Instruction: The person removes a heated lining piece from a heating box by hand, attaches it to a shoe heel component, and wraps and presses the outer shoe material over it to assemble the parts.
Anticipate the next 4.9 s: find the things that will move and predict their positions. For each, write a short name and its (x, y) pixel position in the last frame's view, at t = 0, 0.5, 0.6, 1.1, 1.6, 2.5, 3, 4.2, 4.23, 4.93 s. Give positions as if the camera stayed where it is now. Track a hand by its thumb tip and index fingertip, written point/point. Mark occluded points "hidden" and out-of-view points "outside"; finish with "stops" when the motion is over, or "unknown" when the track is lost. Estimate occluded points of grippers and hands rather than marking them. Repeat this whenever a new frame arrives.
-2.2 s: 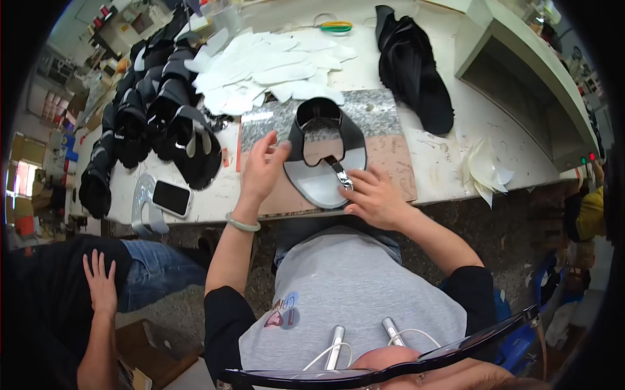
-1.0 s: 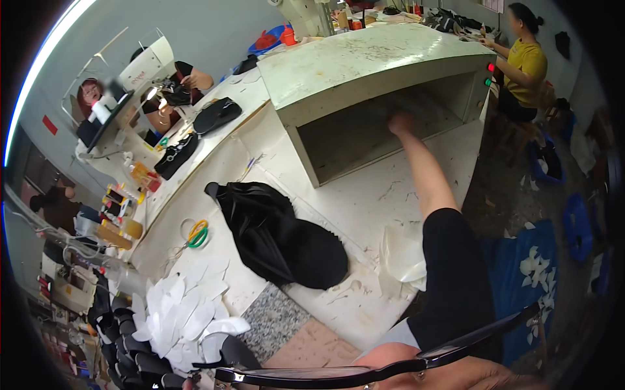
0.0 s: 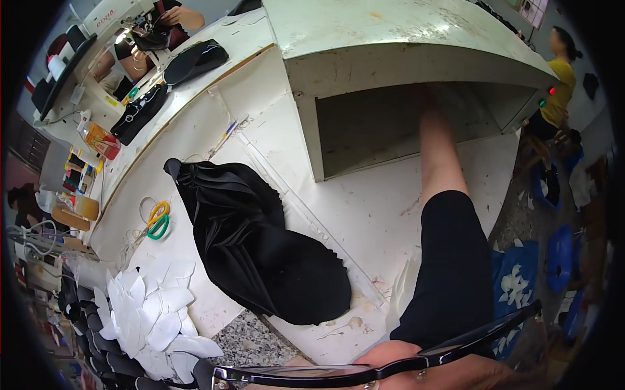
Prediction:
black and gray shoe upper with strap: (205, 371) (205, 371) (205, 371) (205, 371) (205, 371) (205, 371) (200, 367) (203, 386) (203, 386) (218, 389)
translucent white lining piece: hidden hidden (414, 88) (465, 104) outside outside outside outside outside outside
right hand: (402, 88)/(408, 81) (411, 85)/(418, 79) (416, 80)/(422, 75) (486, 99)/(482, 96) (414, 383)/(439, 370) outside outside outside outside outside

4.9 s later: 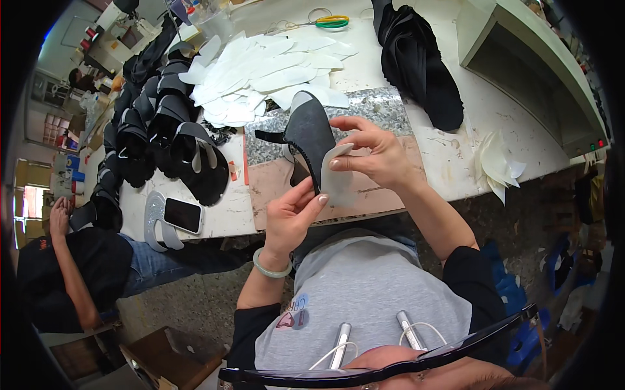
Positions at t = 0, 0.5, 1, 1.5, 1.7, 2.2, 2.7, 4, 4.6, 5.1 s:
black and gray shoe upper with strap: (308, 139) (303, 142) (282, 141) (301, 105) (304, 93) (333, 92) (352, 93) (364, 135) (358, 119) (353, 121)
translucent white lining piece: (337, 175) (324, 182) (316, 162) (329, 122) (330, 108) (342, 100) (352, 99) (359, 137) (354, 122) (348, 118)
left hand: (322, 199)/(316, 173) (316, 203)/(316, 189) (286, 159)/(285, 145) (287, 100)/(297, 98) (286, 82)/(297, 83) (300, 71)/(309, 72) (316, 75)/(328, 77) (333, 139)/(341, 117) (343, 138)/(328, 107) (325, 126)/(334, 111)
right hand: (336, 165)/(334, 150) (319, 176)/(315, 155) (324, 176)/(339, 155) (332, 127)/(348, 95) (333, 114)/(352, 82) (346, 109)/(372, 79) (367, 132)/(371, 124) (367, 136)/(371, 79) (366, 130)/(376, 80) (358, 127)/(373, 86)

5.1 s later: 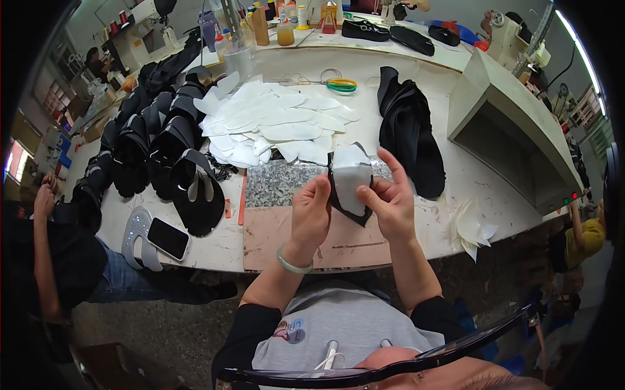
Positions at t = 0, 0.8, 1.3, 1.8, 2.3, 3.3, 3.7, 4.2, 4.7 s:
black and gray shoe upper with strap: (352, 183) (349, 160) (342, 197) (345, 193) (334, 196) (330, 189) (339, 191) (392, 229) (369, 208)
translucent white lining piece: (352, 180) (336, 181) (324, 215) (333, 213) (334, 213) (336, 211) (350, 211) (421, 190) hidden
left hand: (333, 185)/(341, 172) (335, 202)/(334, 179) (328, 229)/(328, 212) (331, 225)/(328, 206) (324, 225)/(325, 209) (322, 206)/(325, 210) (339, 226)/(336, 219) (338, 206)/(341, 180) (328, 234)/(323, 216)
right hand: (360, 190)/(376, 155) (364, 230)/(375, 166) (347, 234)/(339, 198) (349, 223)/(353, 188) (352, 225)/(350, 196) (344, 234)/(340, 207) (349, 229)/(354, 210) (429, 246)/(414, 231) (415, 167)/(409, 157)

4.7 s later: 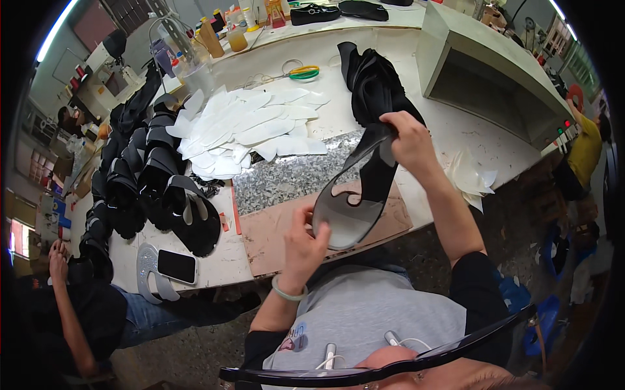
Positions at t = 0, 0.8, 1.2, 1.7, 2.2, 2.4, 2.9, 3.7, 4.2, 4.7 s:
black and gray shoe upper with strap: (356, 185) (331, 193) (357, 183) (331, 193) (339, 204) (344, 225) (316, 210) (304, 196) (307, 201) (305, 207)
black shoe material piece: hidden hidden hidden hidden hidden hidden (378, 98) (401, 106) (443, 81) (378, 151)
left hand: (323, 222)/(314, 205) (321, 181)/(325, 165) (356, 214)/(358, 201) (314, 209)/(328, 203) (308, 220)/(322, 202) (280, 187)/(303, 186) (259, 178)/(271, 180) (244, 217)/(262, 206) (254, 227)/(267, 213) (256, 237)/(269, 220)
right hand: (392, 133)/(383, 124) (361, 166)/(352, 138) (373, 200)/(361, 191) (351, 210)/(341, 205) (369, 212)/(361, 207) (431, 135)/(418, 141) (385, 94)/(383, 98) (425, 89)/(428, 92) (470, 51)/(456, 41) (323, 190)/(337, 173)

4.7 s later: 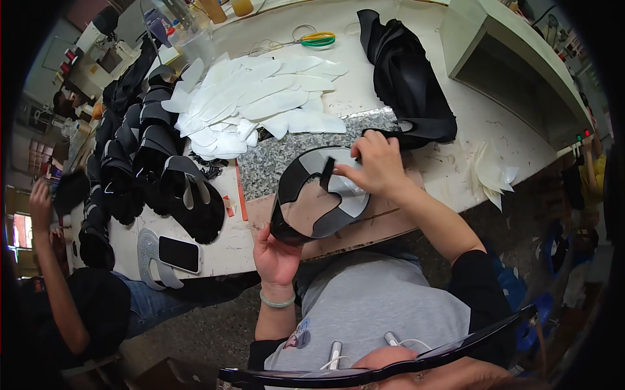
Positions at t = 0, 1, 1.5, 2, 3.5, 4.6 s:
black and gray shoe upper with strap: (320, 193) (270, 177) (330, 161) (354, 160) (373, 160) (373, 168)
black shoe material piece: (405, 135) (434, 85) (339, 131) stops
left hand: (265, 227)/(280, 207) (240, 209)/(244, 178) (336, 199)/(338, 177) (361, 195)/(349, 168) (359, 180)/(372, 182) (377, 196)/(394, 190)
right hand: (340, 173)/(357, 155) (451, 77)/(439, 63) (351, 218)/(345, 181) (388, 212)/(377, 177) (399, 217)/(393, 170) (408, 197)/(409, 157)

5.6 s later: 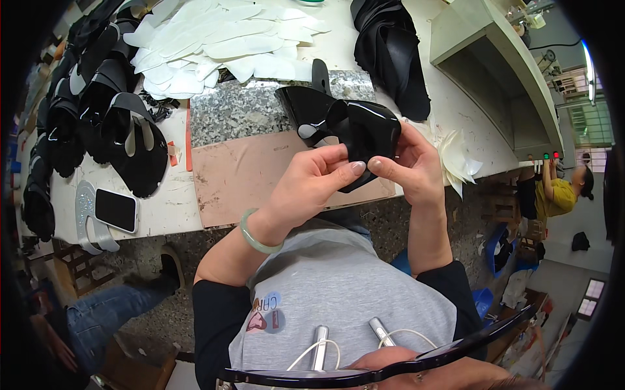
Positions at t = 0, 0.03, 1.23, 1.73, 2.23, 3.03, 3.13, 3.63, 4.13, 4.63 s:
black and gray shoe upper with strap: (344, 132) (344, 132) (334, 113) (309, 132) (313, 123) (314, 134) (312, 134) (311, 128) (312, 118) (306, 134)
left hand: (359, 169)/(369, 163) (357, 169)/(367, 163) (320, 172)/(325, 140) (308, 181)/(311, 164) (308, 177)/(311, 159) (324, 207)/(321, 201) (324, 206)/(321, 200) (306, 193)/(301, 192) (303, 180)/(300, 174) (306, 192)/(308, 185)
right hand: (372, 163)/(376, 123) (371, 165)/(375, 124) (347, 174)/(347, 122) (332, 188)/(325, 145) (336, 176)/(325, 142) (338, 190)/(338, 168) (336, 190)/(338, 170) (328, 186)/(333, 146) (319, 182)/(323, 120) (328, 198)/(321, 161)

